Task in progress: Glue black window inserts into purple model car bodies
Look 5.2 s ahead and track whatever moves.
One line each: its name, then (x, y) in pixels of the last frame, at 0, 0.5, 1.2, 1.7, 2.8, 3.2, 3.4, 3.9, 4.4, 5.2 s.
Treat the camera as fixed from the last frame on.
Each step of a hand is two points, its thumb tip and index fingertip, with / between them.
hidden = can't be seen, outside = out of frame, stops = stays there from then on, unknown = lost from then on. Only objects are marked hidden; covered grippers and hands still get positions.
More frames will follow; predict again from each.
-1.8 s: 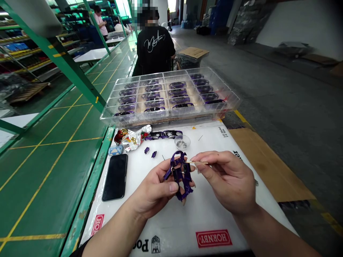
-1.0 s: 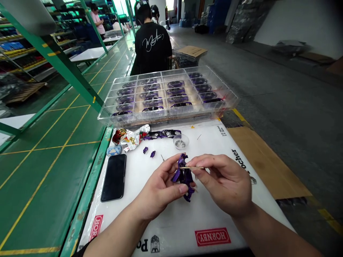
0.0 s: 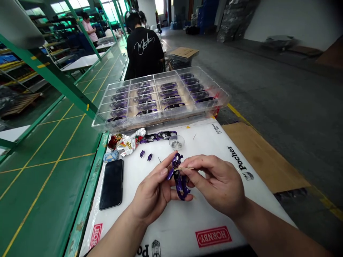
purple model car body: (179, 177) (180, 178) (180, 179) (178, 180) (178, 182) (177, 181) (178, 182) (178, 177) (172, 170) (177, 169)
left hand: (168, 168)/(176, 153) (168, 173)/(176, 157) (176, 180)/(177, 157) (179, 183)/(179, 159) (177, 181)/(180, 161) (179, 182)/(179, 161) (180, 183)/(179, 162) (185, 190)/(179, 159) (178, 176)/(174, 157) (178, 179)/(178, 157)
right hand: (184, 172)/(187, 171) (189, 173)/(192, 168) (185, 175)/(189, 172) (183, 174)/(187, 173) (184, 173)/(188, 172) (183, 172)/(187, 172) (184, 172)/(188, 172) (183, 168)/(187, 169) (190, 168)/(194, 168) (181, 161)/(182, 165)

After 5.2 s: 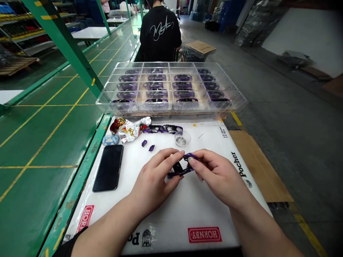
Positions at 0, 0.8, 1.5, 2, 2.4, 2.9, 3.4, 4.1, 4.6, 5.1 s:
purple model car body: (182, 165) (184, 165) (183, 168) (178, 159) (177, 159) (175, 159) (179, 160) (184, 158) (182, 160) (185, 164)
left hand: (180, 175)/(186, 152) (184, 173)/(177, 174) (181, 175)/(178, 179) (173, 156)/(168, 162) (174, 156)/(168, 162) (172, 154)/(164, 162) (175, 156)/(167, 163) (181, 163)/(174, 160) (185, 173)/(178, 155) (184, 177)/(179, 156)
right hand: (190, 157)/(187, 162) (194, 159)/(195, 159) (191, 160)/(195, 161) (188, 157)/(187, 157) (183, 159)/(185, 155) (181, 159)/(186, 158) (186, 161)/(190, 141) (192, 161)/(192, 146) (190, 163)/(191, 148) (187, 181)/(189, 151)

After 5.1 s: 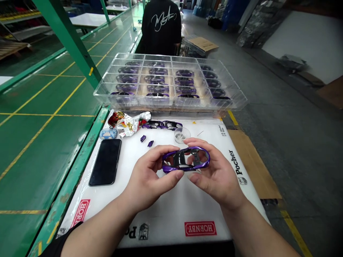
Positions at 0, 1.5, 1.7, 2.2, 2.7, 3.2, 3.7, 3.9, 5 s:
purple model car body: (185, 159) (197, 176) (196, 171) (186, 159) (190, 159) (193, 160) (191, 160) (190, 161) (188, 155)
left hand: (184, 172)/(180, 152) (193, 197)/(189, 164) (191, 188)/(187, 160) (183, 171)/(179, 154) (181, 160)/(183, 159) (181, 160)/(185, 162) (186, 167)/(184, 161) (188, 169)/(182, 162) (190, 174)/(178, 152)
right hand: (187, 176)/(190, 146) (189, 187)/(197, 163) (190, 181)/(195, 157) (197, 174)/(200, 145) (194, 165)/(199, 151) (194, 162)/(200, 153) (197, 161)/(202, 154) (198, 160)/(202, 153) (194, 158)/(190, 165)

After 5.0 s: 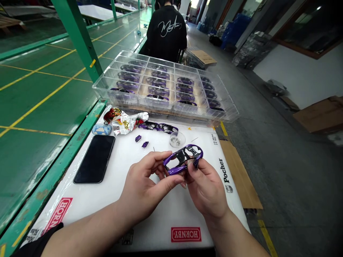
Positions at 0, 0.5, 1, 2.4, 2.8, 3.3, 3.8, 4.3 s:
purple model car body: (183, 159) (183, 161) (184, 160) (177, 156) (179, 158) (180, 159) (179, 159) (177, 150)
left hand: (183, 177)/(173, 155) (183, 182)/(174, 157) (182, 180)/(172, 156) (179, 169)/(167, 155) (179, 172)/(169, 157) (179, 172)/(169, 156) (178, 173)/(168, 156) (170, 153)/(168, 156)
right hand: (189, 162)/(184, 168) (189, 163)/(185, 163) (189, 161)/(184, 169) (184, 160)/(180, 168) (184, 159)/(181, 171) (184, 159)/(183, 170) (186, 159)/(182, 166) (196, 148)/(191, 157)

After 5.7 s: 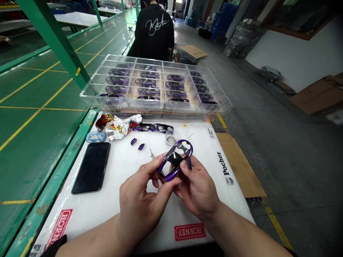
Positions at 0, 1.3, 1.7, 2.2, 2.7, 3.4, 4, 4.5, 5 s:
purple model car body: (175, 160) (174, 151) (176, 154) (176, 157) (176, 157) (177, 156) (177, 158) stops
left hand: (175, 179)/(164, 157) (168, 156)/(167, 156) (170, 158)/(168, 158) (176, 168)/(167, 156) (175, 168)/(166, 156) (174, 165)/(169, 157) (177, 169)/(168, 158) (175, 175)/(164, 157) (174, 173)/(163, 156)
right hand: (182, 159)/(178, 164) (184, 154)/(178, 155) (179, 156)/(179, 156) (179, 156)/(179, 166) (178, 156)/(179, 164) (179, 157)/(179, 163) (178, 157)/(180, 166) stops

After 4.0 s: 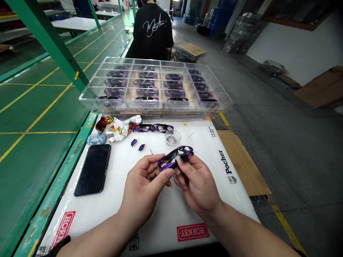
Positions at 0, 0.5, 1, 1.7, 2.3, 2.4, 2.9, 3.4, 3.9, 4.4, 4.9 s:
left hand: (176, 169)/(167, 158) (175, 175)/(164, 157) (173, 174)/(162, 157) (172, 170)/(163, 156) (172, 171)/(163, 156) (171, 170)/(162, 156) (169, 168)/(160, 153) (169, 171)/(163, 151) (164, 169)/(158, 147) (168, 172)/(156, 147) (168, 171)/(156, 148)
right hand: (177, 158)/(179, 166) (179, 158)/(179, 168) (179, 159)/(177, 168) (187, 148)/(186, 160) (185, 150)/(186, 158) (185, 150)/(185, 158) (181, 151)/(180, 154) (194, 146)/(189, 156) (195, 152)/(192, 165) (193, 153)/(191, 168) (191, 155)/(189, 167)

